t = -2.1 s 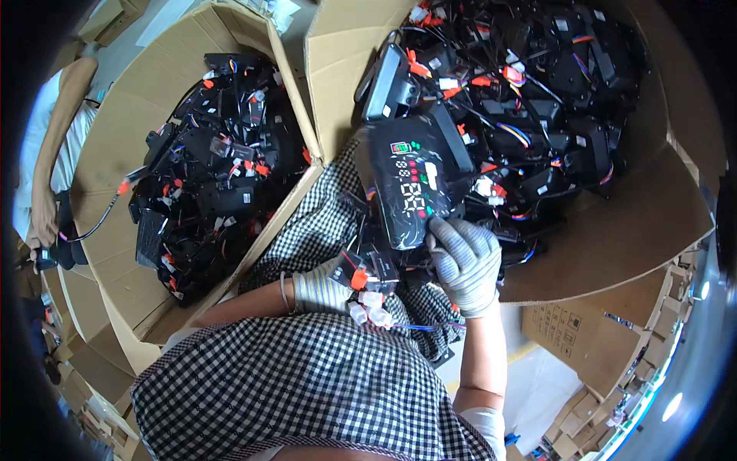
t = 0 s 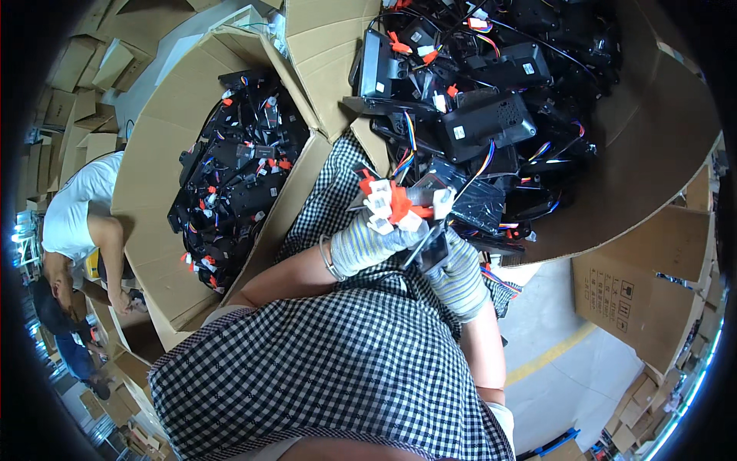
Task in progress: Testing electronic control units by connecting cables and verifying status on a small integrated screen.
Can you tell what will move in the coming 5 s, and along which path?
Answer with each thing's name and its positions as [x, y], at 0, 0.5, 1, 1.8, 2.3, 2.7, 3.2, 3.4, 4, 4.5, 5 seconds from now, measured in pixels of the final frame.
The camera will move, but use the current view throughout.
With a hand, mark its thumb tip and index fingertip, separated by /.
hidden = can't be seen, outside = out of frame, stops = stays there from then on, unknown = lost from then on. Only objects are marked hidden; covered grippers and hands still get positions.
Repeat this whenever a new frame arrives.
white test plug with coloured wires: [442, 203] [433, 217] [415, 245] [404, 259] [533, 199] [623, 179] [505, 204] [485, 207] [437, 224] [422, 237] [414, 245]
bunch of black display units with red and white connectors: [394, 205] [366, 223] [393, 234] [384, 250] [355, 224] [383, 230] [369, 150] [372, 154] [385, 215] [388, 216] [381, 232]
black display unit with white label: hidden hidden hidden hidden hidden [580, 136] [545, 141] [503, 139] [503, 139] [505, 142] [436, 130]
left hand: [419, 223]/[427, 210] [401, 226]/[405, 204] [402, 226]/[413, 229] [385, 240]/[404, 245] [350, 200]/[386, 217] [394, 241]/[417, 235] [406, 165]/[425, 139] [398, 160]/[398, 158] [386, 220]/[406, 206] [400, 247]/[408, 223] [364, 220]/[396, 225]
right hand: [424, 254]/[418, 238] [458, 228]/[435, 246] [493, 160]/[516, 147] [419, 285]/[425, 254] [532, 214]/[525, 212] [627, 198]/[616, 169] [510, 218]/[493, 206] [492, 216]/[481, 220] [459, 231]/[448, 242] [512, 177]/[540, 162] [431, 267]/[435, 246]

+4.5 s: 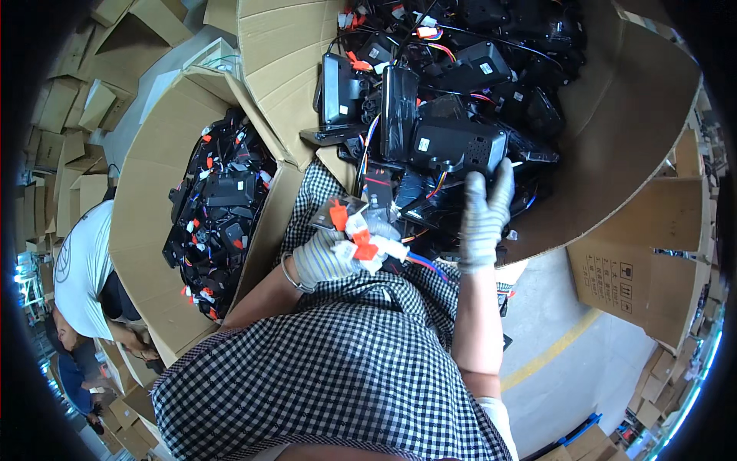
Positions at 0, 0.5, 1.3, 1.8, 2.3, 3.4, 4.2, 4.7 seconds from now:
white test plug with coloured wires: [396, 250] [390, 258] [461, 158] [450, 169] [357, 168] [509, 252] [413, 301] [404, 298]
bunch of black display units with red and white connectors: [362, 234] [359, 249] [225, 181] [132, 213] [208, 217] hidden hidden hidden
black display unit with white label: [459, 146] [384, 148] hidden hidden hidden hidden hidden hidden
black display unit with cable and red connector: hidden hidden hidden [339, 134] [339, 134] [373, 162] [357, 161] [287, 169]
left hand: [376, 262]/[381, 238] [340, 240]/[374, 241] [154, 191]/[179, 167] [38, 233]/[39, 220] [200, 215]/[187, 210] [452, 237]/[456, 229] [372, 205]/[375, 190] [276, 155]/[275, 162]
right hand: [477, 179]/[505, 158] [404, 278]/[407, 257] [462, 163]/[462, 166] [449, 173]/[449, 175] [363, 175]/[367, 169] [514, 265]/[491, 263] [422, 311]/[418, 299] [408, 307]/[406, 299]

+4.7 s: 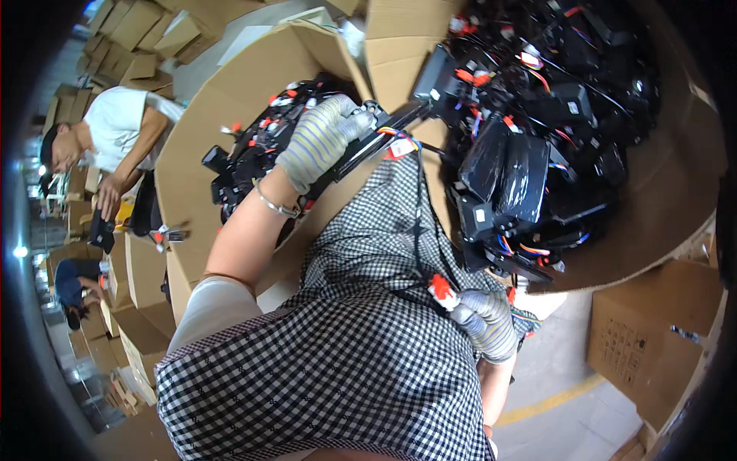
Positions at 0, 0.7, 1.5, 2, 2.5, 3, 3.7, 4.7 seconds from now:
white test plug with coloured wires: [450, 302] [410, 282] [419, 193] [487, 254] [436, 279] [428, 272] [532, 168] [427, 280]
black display unit with cable and red connector: [366, 141] [342, 165] [305, 170] [305, 170] [305, 170] [305, 170] hidden hidden
bunch of black display units with red and white connectors: hidden hidden hidden [442, 221] [430, 260] [425, 257] [407, 255] [425, 207]
left hand: [365, 121]/[360, 128] [317, 151]/[321, 148] [389, 222]/[401, 211] [433, 219]/[444, 221] [427, 261]/[432, 253] [426, 264]/[433, 247] [421, 269]/[433, 260] [442, 212]/[454, 221]
right hand: [453, 311]/[450, 304] [420, 293]/[424, 291] [431, 202]/[433, 203] [482, 261]/[474, 259] [447, 294]/[447, 291] [439, 278]/[432, 273] [535, 171]/[543, 173] [435, 288]/[440, 285]

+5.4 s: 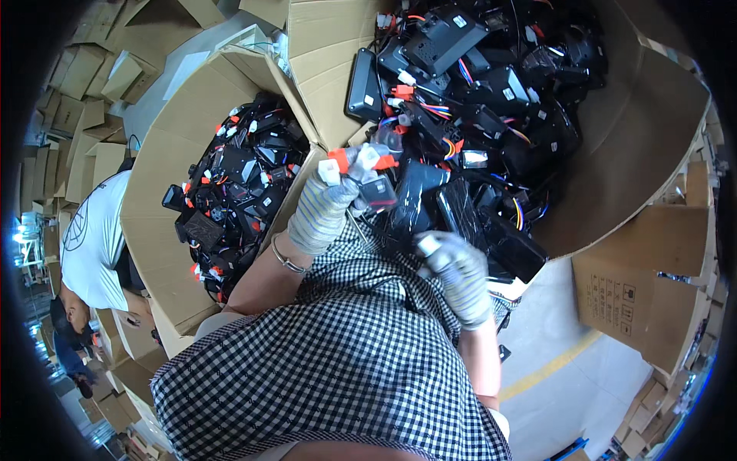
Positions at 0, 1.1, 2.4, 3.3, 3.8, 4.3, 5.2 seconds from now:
white test plug with coloured wires: [427, 245] [389, 263] [556, 272] [451, 203] [443, 237] [443, 257] [419, 270]
bunch of black display units with red and white connectors: [355, 165] [371, 261] [426, 191] [411, 207] [412, 251] [414, 261] [395, 278]
left hand: [368, 167]/[379, 157] [381, 271]/[386, 256] [453, 213]/[479, 201] [420, 206]/[426, 181] [415, 256]/[419, 246] [412, 257]/[411, 240] [396, 289]/[404, 256]
right hand: [429, 251]/[425, 256] [397, 270]/[389, 277] [562, 285]/[550, 294] [462, 213]/[452, 229] [455, 241]/[439, 261] [463, 263]/[433, 255] [432, 276]/[417, 287]

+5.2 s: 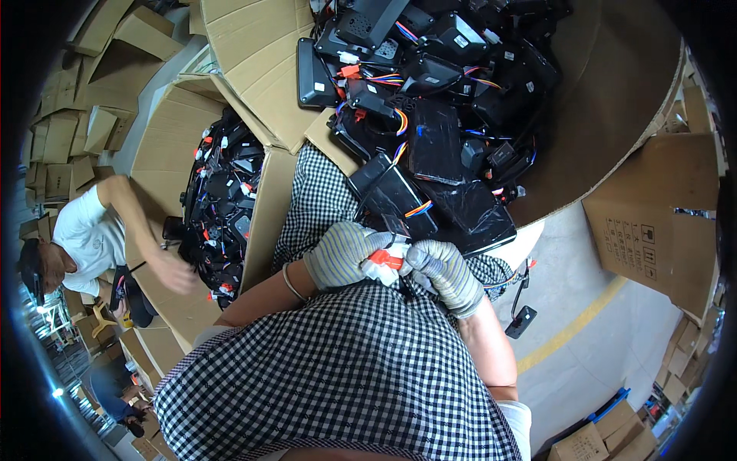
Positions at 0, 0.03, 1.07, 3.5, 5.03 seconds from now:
white test plug with coloured wires: [403, 250] [403, 248] [390, 109] [415, 252] [392, 105]
bunch of black display units with red and white connectors: [383, 262] [384, 260] [385, 273] [381, 240] [341, 229]
black display unit with glossy screen: hidden hidden hidden [401, 135] [410, 161]
left hand: [386, 272]/[390, 237] [387, 271]/[389, 236] [396, 273]/[413, 269] [385, 240]/[396, 243] [351, 253]/[359, 232]
right hand: [416, 254]/[405, 267] [415, 253]/[405, 267] [388, 112]/[384, 123] [437, 258]/[432, 252] [392, 107]/[404, 111]

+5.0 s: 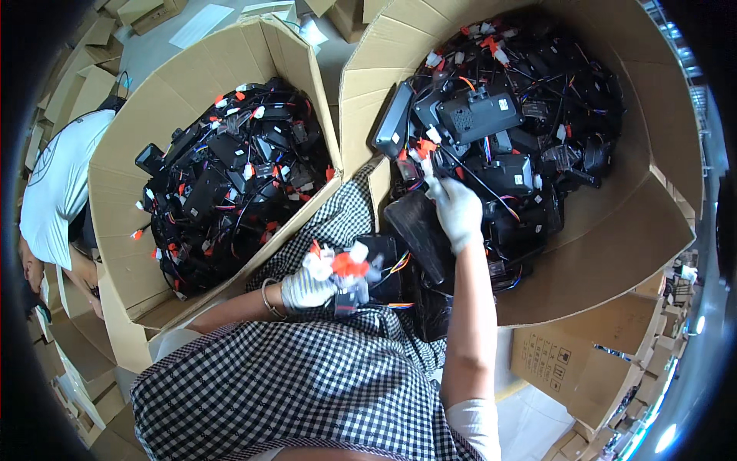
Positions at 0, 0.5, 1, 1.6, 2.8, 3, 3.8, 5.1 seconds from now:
white test plug with coloured wires: [432, 183] [381, 308] [453, 291] [407, 297] [387, 312] [392, 299] [455, 201] [419, 271]
bunch of black display units with red and white connectors: [340, 264] [396, 173] [372, 219] [364, 286] [338, 289] [345, 287] [340, 238] [380, 240]
black display unit with glossy screen: [419, 234] [426, 271] [446, 270] [473, 268] [473, 268] [473, 268] hidden hidden
black display unit with white label: hidden hidden [448, 203] [448, 203] [448, 203] [448, 203] [442, 193] [408, 184]
left hand: [342, 289]/[353, 273] [393, 193]/[408, 196] [395, 232]/[402, 209] [365, 298]/[380, 278] [358, 275]/[368, 279] [343, 296]/[368, 283] [363, 268]/[379, 248] [380, 230]/[405, 231]
right hand: [432, 186]/[437, 193] [392, 312]/[400, 310] [454, 299]/[440, 310] [420, 301]/[405, 308] [402, 320]/[389, 320] [404, 309]/[392, 312] [458, 209]/[460, 216] [433, 278]/[433, 281]

